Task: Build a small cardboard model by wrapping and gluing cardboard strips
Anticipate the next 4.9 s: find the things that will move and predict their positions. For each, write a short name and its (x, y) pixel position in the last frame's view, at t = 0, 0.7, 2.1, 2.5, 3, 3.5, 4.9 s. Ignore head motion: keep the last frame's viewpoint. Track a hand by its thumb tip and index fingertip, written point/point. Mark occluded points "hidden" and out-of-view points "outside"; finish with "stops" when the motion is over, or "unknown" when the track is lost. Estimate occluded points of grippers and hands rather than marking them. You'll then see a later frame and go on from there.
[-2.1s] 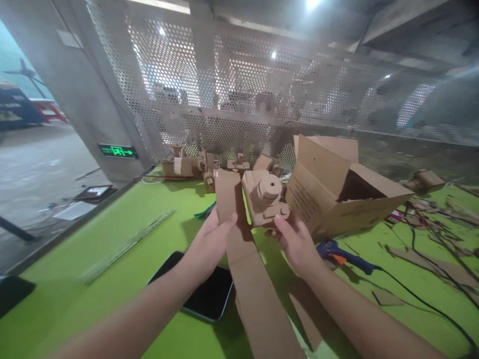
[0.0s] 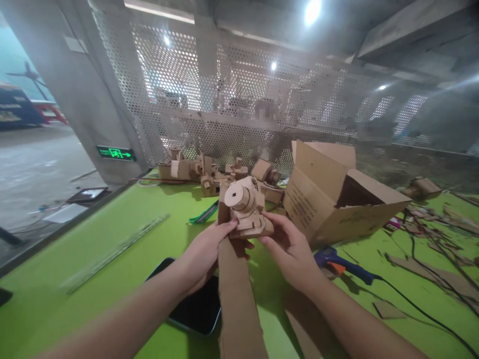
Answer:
cardboard camera model: (247, 208) (242, 204) (242, 204) (241, 199) (244, 200) hidden (242, 197)
long cardboard strip: (237, 284) (242, 290) (313, 232) (311, 237) (310, 218) (315, 225) (310, 269)
left hand: (239, 224)/(246, 221) (235, 222)/(241, 223) (243, 221)/(249, 214) (239, 220)/(239, 202) (242, 222)/(236, 194) unknown
right hand: (261, 239)/(260, 216) (250, 259)/(263, 205) (265, 241)/(265, 216) (299, 240)/(271, 214) (330, 219)/(291, 220) (347, 227)/(297, 229) (272, 286)/(264, 246)

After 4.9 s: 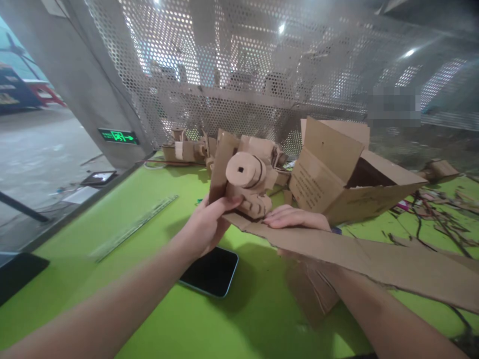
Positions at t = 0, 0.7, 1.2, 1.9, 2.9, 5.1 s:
cardboard camera model: (251, 177) (280, 195) (280, 195) (280, 195) (280, 195) (276, 208)
long cardboard strip: (318, 245) (308, 245) (297, 265) (295, 266) (293, 270) (260, 266)
left hand: (244, 198)/(245, 186) (247, 205)/(249, 203) (267, 215)/(266, 207) (262, 211)/(264, 202) (275, 224)/(281, 214) (243, 193)/(245, 202)
right hand: (280, 260)/(274, 224) (285, 240)/(265, 226) (273, 229)/(261, 222) (274, 228)/(260, 225) (274, 234)/(266, 227) (279, 218)/(276, 196)

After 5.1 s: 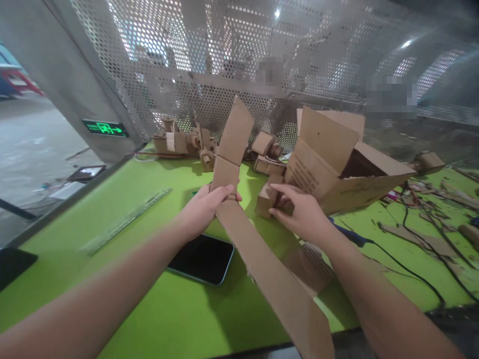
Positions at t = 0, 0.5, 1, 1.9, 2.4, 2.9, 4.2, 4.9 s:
cardboard camera model: (271, 199) (274, 196) (277, 194) (285, 213) (281, 227) (282, 226) (269, 236) (275, 241)
long cardboard strip: (254, 254) hidden hidden (229, 264) (235, 263) (236, 262) (235, 260) (240, 267)
right hand: (274, 209)/(271, 187) (283, 211)/(270, 185) (282, 190)/(284, 180) (283, 193)/(276, 189) (276, 204)/(269, 186) (278, 201)/(268, 184) (266, 203)/(267, 200) (271, 208)/(271, 204)

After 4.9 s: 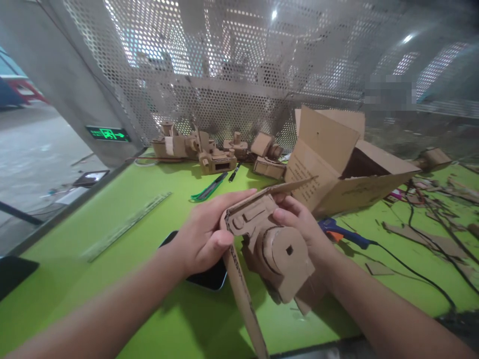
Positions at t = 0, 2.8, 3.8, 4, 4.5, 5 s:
long cardboard strip: (237, 274) (256, 277) (257, 287) (257, 287) (262, 286) (263, 290)
left hand: (224, 249)/(256, 196) (239, 269)/(257, 191) (234, 300)/(258, 199) (235, 296)/(259, 197) (241, 282)/(261, 193) (239, 285)/(261, 203)

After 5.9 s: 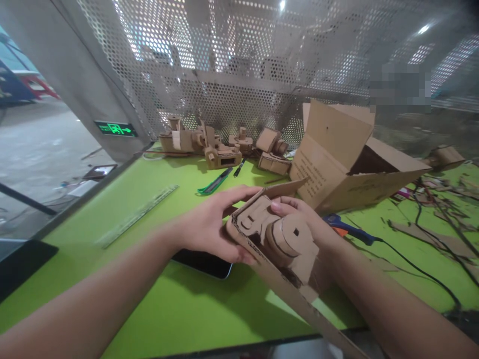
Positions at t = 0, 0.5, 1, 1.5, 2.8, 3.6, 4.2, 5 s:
cardboard camera model: (278, 238) (282, 234) (285, 228) hidden (276, 231) stops
long cardboard strip: (271, 277) (278, 276) (286, 270) (271, 199) (256, 192) (260, 193) (264, 195) (264, 196)
left hand: (245, 267)/(266, 194) (249, 263)/(264, 198) (258, 249)/(254, 231) (226, 191)/(212, 178) (248, 202)/(260, 201) (245, 209)/(260, 211) (246, 215)/(259, 220) (246, 214)/(261, 214)
right hand: (268, 206)/(270, 212) (270, 205)/(270, 208) (274, 201)/(281, 205) unknown

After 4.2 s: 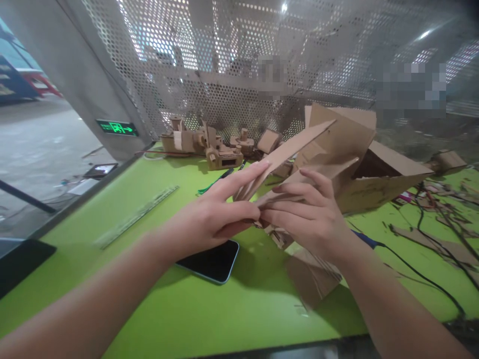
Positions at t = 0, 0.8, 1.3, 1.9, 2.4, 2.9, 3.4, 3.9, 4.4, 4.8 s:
long cardboard strip: (266, 197) (266, 199) (265, 199) (265, 199) (267, 196) (278, 187) (287, 180) (291, 172) (294, 159) (267, 153)
left hand: (247, 218)/(260, 223) (247, 217)/(263, 217) (248, 216)/(258, 219) (247, 216)/(259, 219) (248, 216)/(261, 215) (249, 224)/(265, 227) (246, 225)/(267, 231) (251, 224)/(284, 222) (253, 227)/(292, 184) (248, 223)/(266, 212)
right hand: (274, 217)/(262, 218) (274, 214)/(264, 215) (272, 215)/(265, 214) (275, 218)/(265, 213) (275, 217)/(267, 213) (278, 228)/(267, 224) (277, 225)/(267, 221) (280, 223)/(268, 217) (273, 241)/(266, 212) (278, 199)/(284, 217)

